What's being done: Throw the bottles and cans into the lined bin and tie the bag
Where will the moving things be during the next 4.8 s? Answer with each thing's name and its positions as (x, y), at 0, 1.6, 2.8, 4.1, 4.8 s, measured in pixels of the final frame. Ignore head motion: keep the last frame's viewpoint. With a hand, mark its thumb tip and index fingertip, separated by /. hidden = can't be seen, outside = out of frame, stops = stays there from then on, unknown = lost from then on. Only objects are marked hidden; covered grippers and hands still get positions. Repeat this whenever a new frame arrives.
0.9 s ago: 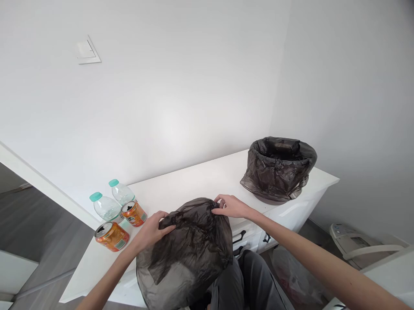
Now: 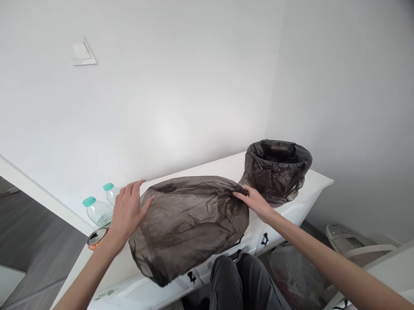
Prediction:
loose black plastic bag: (189, 226) (190, 216) (191, 233) (190, 224) (192, 220)
left hand: (157, 193)/(149, 183) (208, 219)/(208, 202) (185, 256)/(195, 247) (190, 231)/(192, 213) (177, 238)/(181, 221)
right hand: (235, 192)/(238, 195) (229, 209)/(231, 206) (180, 207)/(184, 210) (194, 211)/(186, 207) (182, 235)/(180, 219)

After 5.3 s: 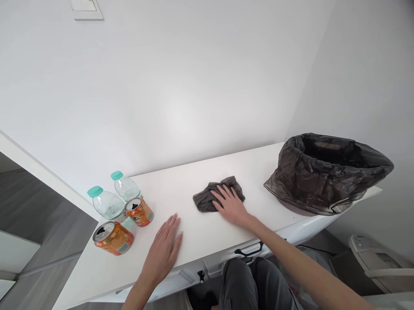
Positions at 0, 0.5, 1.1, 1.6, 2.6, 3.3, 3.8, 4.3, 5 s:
loose black plastic bag: (217, 195) (241, 170) (250, 173) stops
small bin with black liner: (327, 174) (327, 174) (327, 174) (327, 174) (327, 174) (327, 174) (327, 174) (327, 174) (317, 178)
right hand: (212, 204)/(210, 193) (237, 173)/(236, 166) (251, 197)/(242, 178) (335, 176)/(347, 150) (239, 214)/(238, 198) (241, 213)/(239, 199) (241, 214)/(239, 199) (243, 216)/(241, 200) (327, 170)/(325, 160)

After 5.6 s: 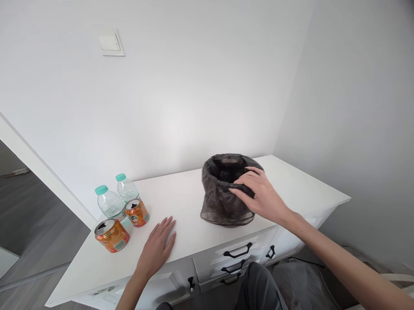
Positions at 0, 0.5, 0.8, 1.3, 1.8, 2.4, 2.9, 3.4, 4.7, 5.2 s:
small bin with black liner: (228, 190) (200, 199) stops
clear bottle with teal cap: (128, 190) (128, 190) (128, 190) (128, 190) (128, 190) (139, 169) (161, 125) (199, 179) hidden hidden
clear bottle with teal cap: (111, 205) (111, 205) (111, 205) (111, 205) (111, 205) (111, 205) (111, 205) (111, 205) (111, 205) (117, 164)
left hand: (174, 237)/(177, 221) (173, 238)/(176, 221) (174, 238)/(177, 221) (176, 238)/(179, 221) (161, 215)/(162, 204) unknown
right hand: (236, 190)/(235, 189) (221, 198)/(216, 182) (246, 197)/(245, 194) (246, 202)/(243, 201) (246, 203)/(243, 202) (246, 202)/(242, 201) (246, 203)/(242, 202) stops

